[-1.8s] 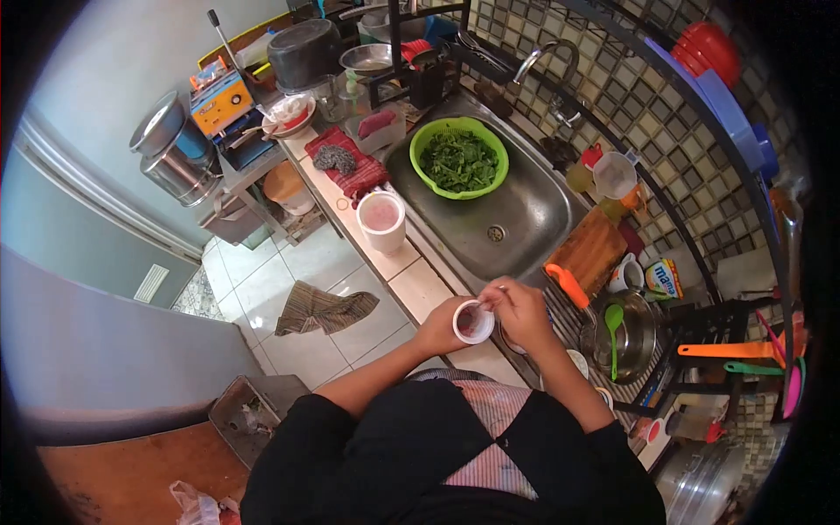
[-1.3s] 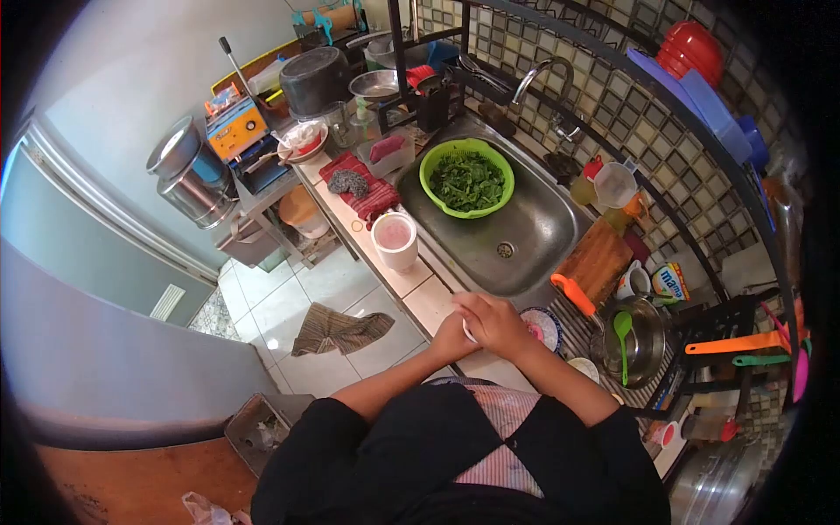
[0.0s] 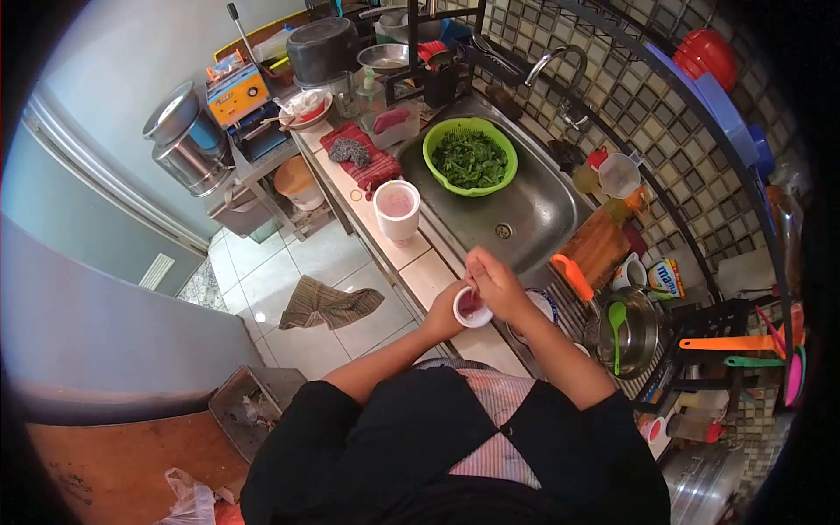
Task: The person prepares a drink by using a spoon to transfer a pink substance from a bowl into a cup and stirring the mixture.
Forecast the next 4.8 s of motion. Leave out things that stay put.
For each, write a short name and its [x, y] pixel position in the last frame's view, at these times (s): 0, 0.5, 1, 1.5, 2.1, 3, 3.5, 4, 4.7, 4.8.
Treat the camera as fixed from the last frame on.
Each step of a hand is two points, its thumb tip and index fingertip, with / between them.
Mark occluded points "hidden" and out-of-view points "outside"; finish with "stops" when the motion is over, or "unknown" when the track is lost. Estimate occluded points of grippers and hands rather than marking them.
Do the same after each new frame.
small white plastic cup: [472, 307] [474, 302] [474, 304] [470, 297] [477, 297] [479, 298] [478, 293] [475, 286] [477, 293] [477, 293]
long metal spoon: [475, 291] [490, 284] [492, 306] [517, 286] [625, 312] [639, 350] [610, 283] [544, 280] [629, 346] [629, 346]
right hand: [474, 255]/[473, 269] [518, 244]/[507, 256] [494, 304]/[493, 298] [574, 288]/[556, 293] [671, 314]/[654, 318] [666, 367]/[655, 367] [659, 303]/[644, 303] [620, 297]/[598, 295] [658, 368]/[646, 366] [657, 368]/[645, 366]

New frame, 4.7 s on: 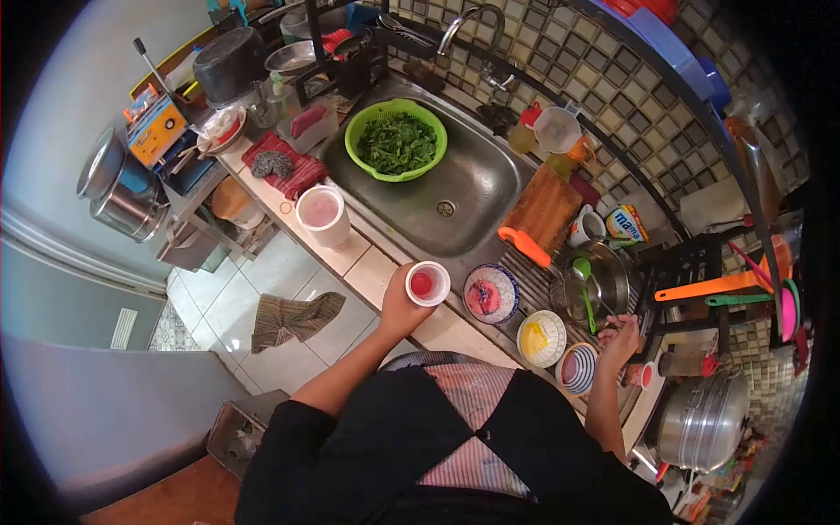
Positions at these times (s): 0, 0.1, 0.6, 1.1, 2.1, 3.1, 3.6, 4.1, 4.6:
long metal spoon: [600, 302] [600, 301] [603, 277] [516, 248] [602, 294] [498, 254] [439, 279] [431, 250] [420, 261]
right hand: [636, 318]/[622, 318] [635, 318]/[621, 318] [650, 285]/[635, 286] [589, 266]/[569, 267] [633, 309]/[622, 311] [577, 255]/[553, 265] [448, 282]/[441, 278] [437, 231]/[434, 233] [436, 222]/[433, 230]

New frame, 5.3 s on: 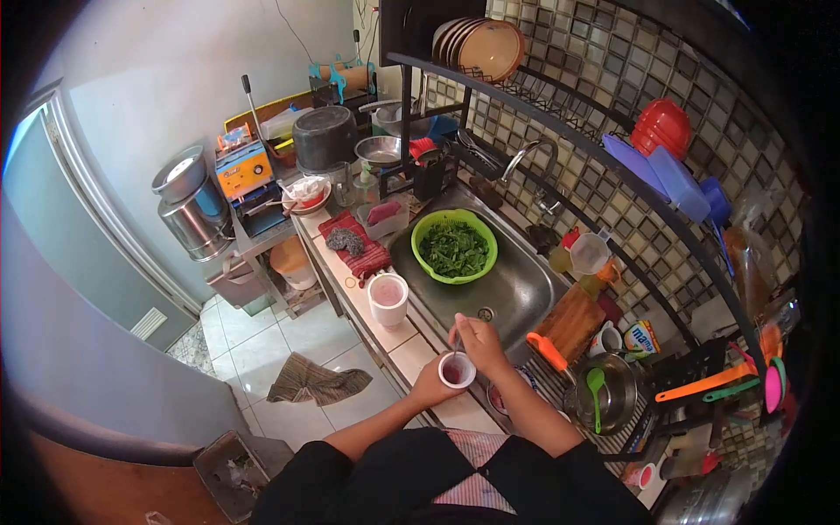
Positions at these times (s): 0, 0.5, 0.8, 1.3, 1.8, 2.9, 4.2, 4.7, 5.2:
right hand: [458, 316]/[457, 337] [461, 305]/[459, 330] [469, 310]/[465, 333] [483, 302]/[474, 324] [445, 327]/[449, 348] [449, 320]/[452, 340] [447, 326]/[439, 323] [451, 319]/[441, 318] [476, 316]/[469, 333]

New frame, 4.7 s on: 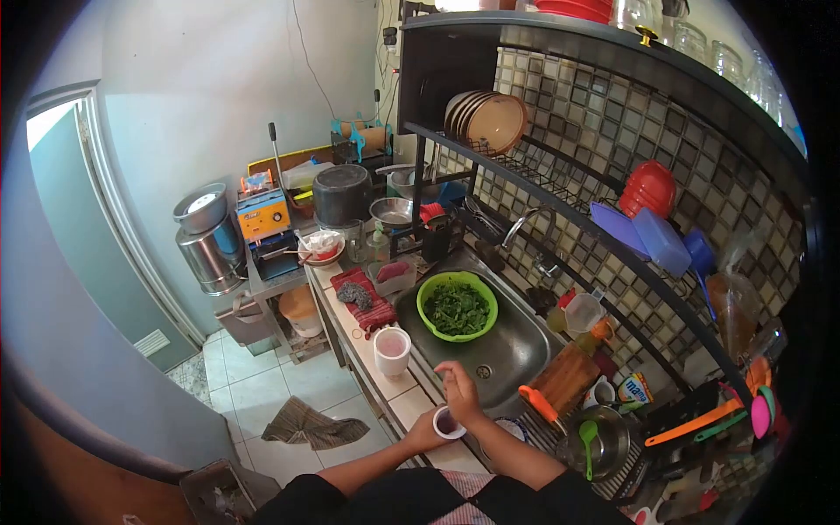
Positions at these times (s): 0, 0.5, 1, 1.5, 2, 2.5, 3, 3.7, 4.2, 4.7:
long metal spoon: [446, 406] [460, 404] [460, 402] [455, 402] [450, 405] [447, 403] [452, 405] [461, 413] [459, 412] [466, 427]
right hand: [448, 371]/[439, 370] [471, 370]/[464, 385] [467, 370]/[460, 386] [478, 362]/[473, 383] [454, 373]/[461, 391] [442, 376]/[440, 387] [458, 367]/[451, 370] [472, 383]/[466, 389] [470, 381]/[465, 386] [475, 433]/[474, 431]

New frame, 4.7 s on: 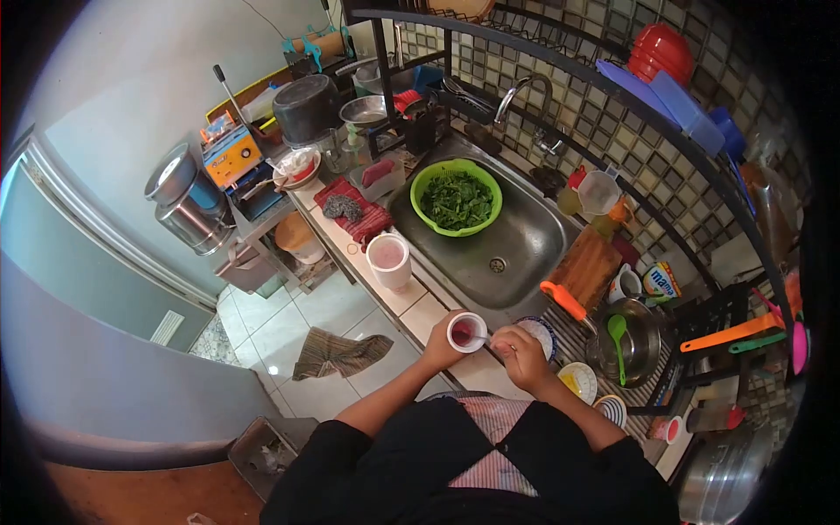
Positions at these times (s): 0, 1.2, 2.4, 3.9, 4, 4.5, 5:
long metal spoon: [487, 339] [482, 325] [525, 326] [552, 359] stops
right hand: [498, 345]/[497, 342] [488, 317]/[487, 321] [563, 320]/[550, 326] [560, 368]/[562, 365] [560, 368]/[562, 365] [559, 369]/[563, 367] [568, 363]/[568, 364]

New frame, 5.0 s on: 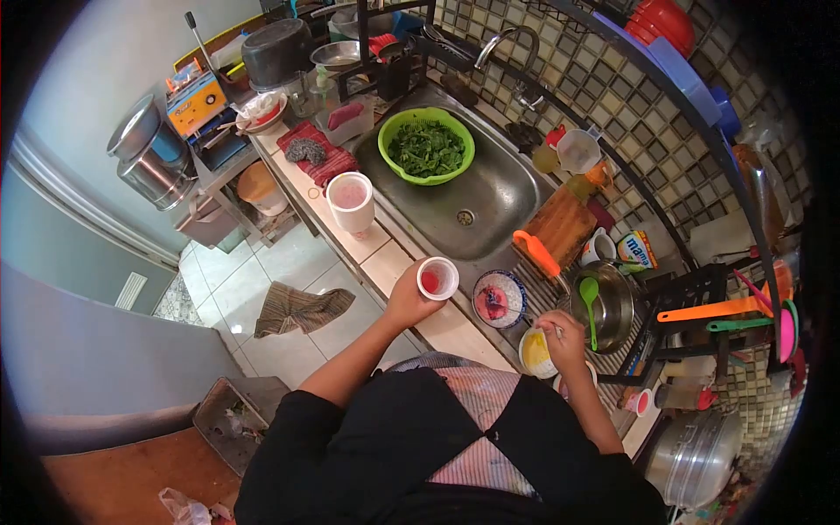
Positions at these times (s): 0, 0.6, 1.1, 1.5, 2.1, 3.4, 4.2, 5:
long metal spoon: [530, 315] [532, 314] [517, 288] [476, 297] [459, 303] [439, 280] [447, 275] [432, 276]
right hand: [540, 321]/[540, 323] [568, 302]/[556, 315] [570, 291]/[546, 296] [501, 319]/[494, 312] [461, 312]/[458, 302] [439, 274]/[435, 272] [452, 257]/[452, 265] [428, 265]/[430, 272]

